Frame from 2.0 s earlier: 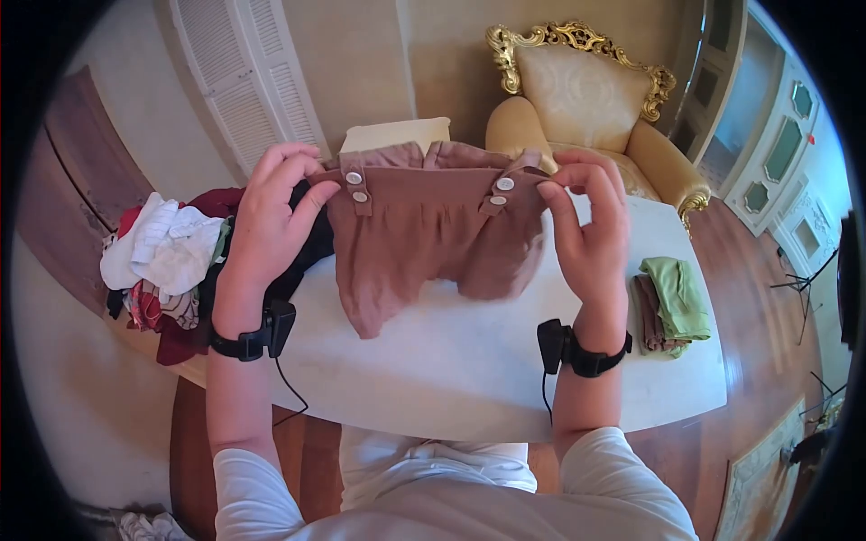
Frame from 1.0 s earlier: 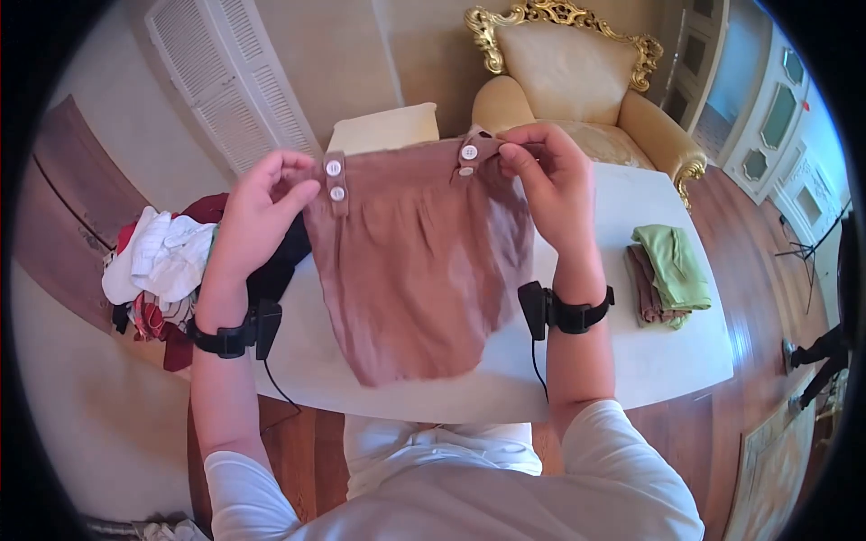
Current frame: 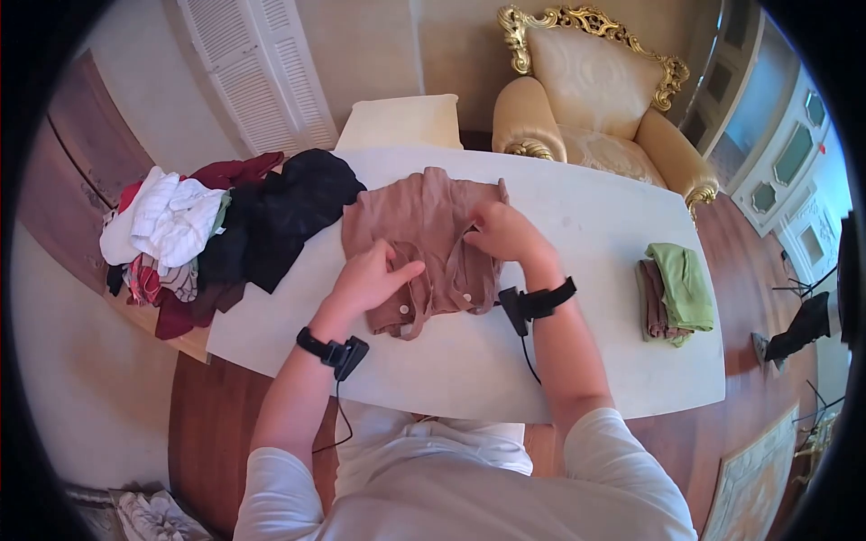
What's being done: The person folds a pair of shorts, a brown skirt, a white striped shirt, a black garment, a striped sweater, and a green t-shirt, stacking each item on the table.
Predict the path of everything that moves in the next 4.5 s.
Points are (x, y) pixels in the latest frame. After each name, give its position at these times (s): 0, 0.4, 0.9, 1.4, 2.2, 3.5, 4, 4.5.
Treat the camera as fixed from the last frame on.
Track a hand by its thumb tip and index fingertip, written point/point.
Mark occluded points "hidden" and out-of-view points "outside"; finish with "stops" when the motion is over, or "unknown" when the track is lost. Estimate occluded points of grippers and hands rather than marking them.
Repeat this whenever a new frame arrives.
brown shorts with straps and white buttons: (430, 252) (430, 250) (427, 257) (431, 266) (451, 271) (470, 265) stops
left hand: (420, 269)/(391, 261) (396, 237)/(387, 228) (375, 239)/(355, 240) (350, 239)/(340, 235) (352, 308)/(339, 310) (446, 177)/(438, 177) (446, 178)/(449, 172) (450, 174)/(455, 167)
right hand: (470, 236)/(476, 222) (478, 230)/(477, 219) (492, 243)/(484, 231) (488, 218)/(483, 204) (546, 231)/(546, 205) (544, 234)/(549, 222) stops

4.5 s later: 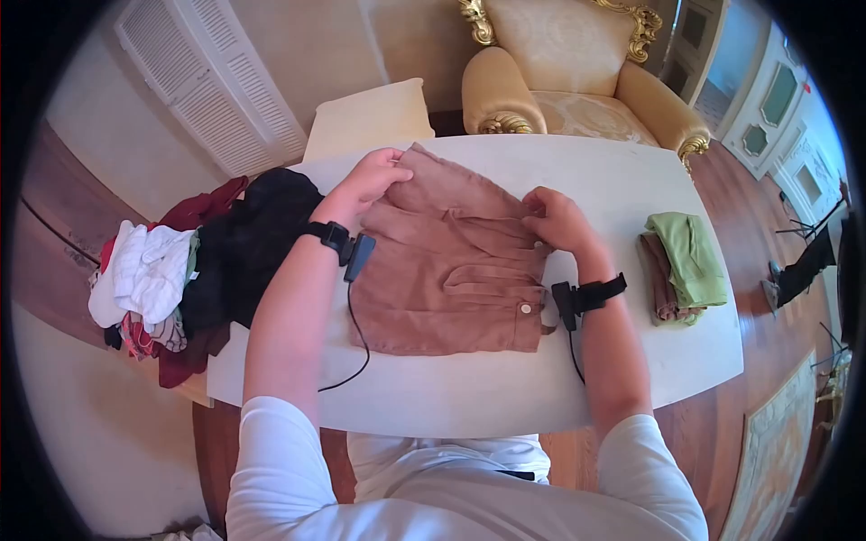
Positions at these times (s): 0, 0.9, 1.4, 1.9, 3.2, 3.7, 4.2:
brown shorts with straps and white buttons: (449, 262) (447, 280) (461, 281) (453, 284) (451, 275) (446, 274) (455, 279)
left hand: (413, 172)/(418, 163) (391, 235)/(404, 226) (451, 304)/(468, 285) (427, 259)/(427, 255) (425, 290)/(437, 275) (392, 311)/(393, 282) (385, 364)/(377, 325)
right hand: (530, 221)/(528, 203) (494, 235)/(482, 227) (501, 269)/(500, 249) (495, 277)/(500, 271) (478, 312)/(483, 293) (480, 305)/(484, 287) (420, 375)/(397, 352)

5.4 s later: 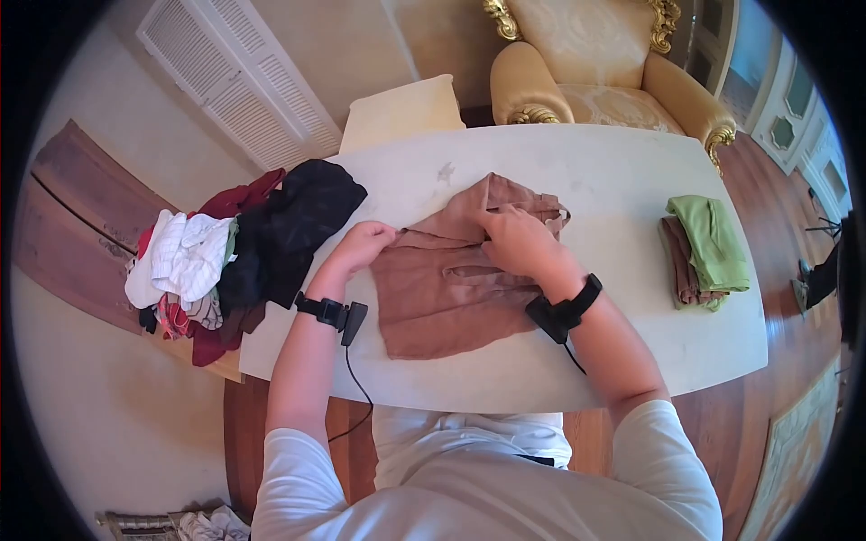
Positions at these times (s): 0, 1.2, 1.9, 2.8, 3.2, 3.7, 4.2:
right hand: (492, 245)/(480, 220) (488, 218)/(485, 211) (475, 198)/(472, 193) (481, 212)/(484, 211) (480, 208)/(484, 204) (488, 214)/(489, 211) (489, 219)/(487, 215)

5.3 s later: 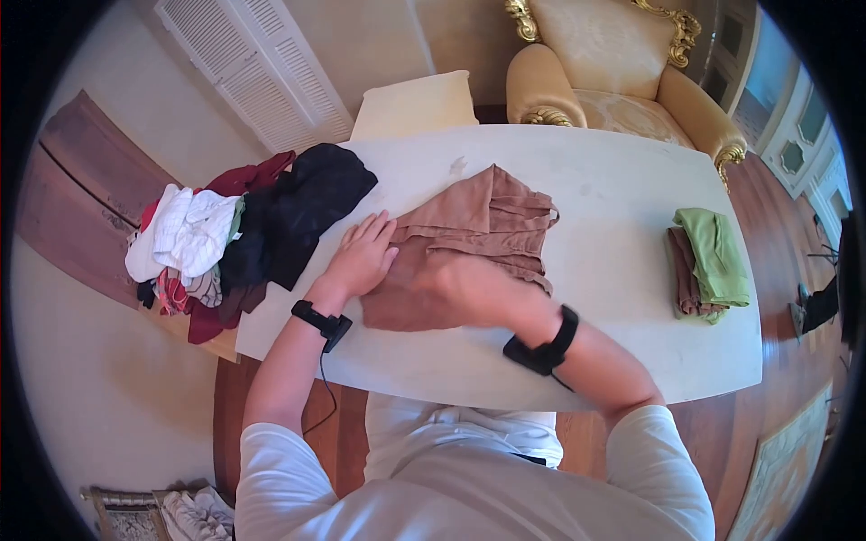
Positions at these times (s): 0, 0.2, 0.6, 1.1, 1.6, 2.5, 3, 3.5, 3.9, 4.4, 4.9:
left hand: (388, 250)/(390, 222) (391, 247)/(400, 224) (385, 274)/(401, 254) (391, 299)/(393, 267) (392, 281)/(387, 274) (390, 282)/(385, 273) (375, 269)/(365, 262) (369, 287)/(369, 279) (358, 281)/(364, 279) (383, 269)/(365, 268) (381, 238)/(386, 257)
right hand: (435, 302)/(429, 292) (422, 335)/(414, 326) (453, 333)/(444, 330) (448, 310)/(468, 299) (484, 281)/(503, 292) (481, 273)/(475, 259) (483, 288)/(457, 264) (490, 291)/(453, 263) (485, 291)/(456, 264) (488, 292)/(456, 266) (480, 293)/(457, 267)

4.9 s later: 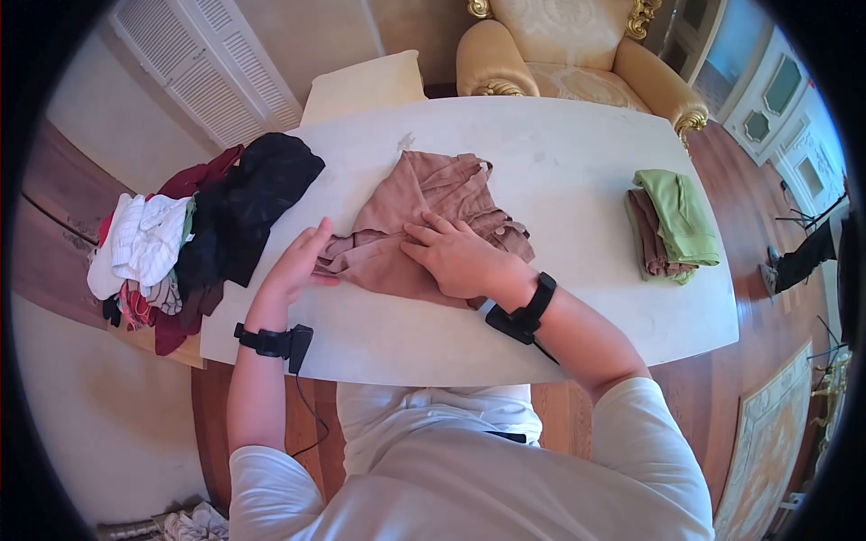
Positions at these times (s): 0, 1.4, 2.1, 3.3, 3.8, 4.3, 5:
brown shorts with straps and white buttons: (428, 227) (441, 254) (436, 250) (422, 233) (420, 231) (423, 234) (389, 246)
left hand: (328, 222)/(337, 241) (416, 223)/(414, 208) (424, 260)/(415, 216) (393, 235)/(396, 212) (370, 252)/(393, 241) (377, 251)/(382, 241) (359, 230)/(363, 251)
right hand: (435, 268)/(409, 244) (423, 208)/(431, 209) (448, 220)/(440, 208) (448, 244)/(434, 236) (447, 235)/(443, 231) (439, 255)/(439, 237) (440, 307)/(409, 251)

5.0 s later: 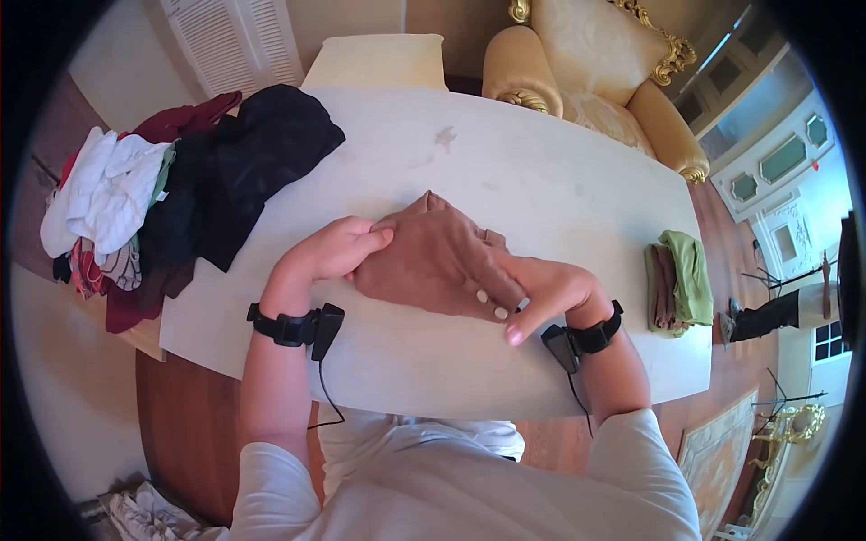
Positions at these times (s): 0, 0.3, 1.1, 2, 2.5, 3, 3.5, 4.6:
brown shorts with straps and white buttons: (433, 262) (430, 249) (442, 270) (437, 300) (437, 285) (433, 340) (437, 279) (456, 247)
left hand: (391, 232)/(387, 256) (384, 210)/(379, 236) (412, 269)/(393, 257) (420, 257)/(404, 263) (415, 243)/(408, 232) (442, 317)/(452, 290) (424, 241)/(444, 231) (419, 214)/(412, 214)
right hand: (506, 352)/(456, 272) (481, 258)/(477, 242) (498, 257)/(494, 245) (476, 265)/(479, 256) (481, 240)/(484, 219) (470, 292)/(457, 242) (479, 223)/(469, 225) (482, 214)/(481, 185)

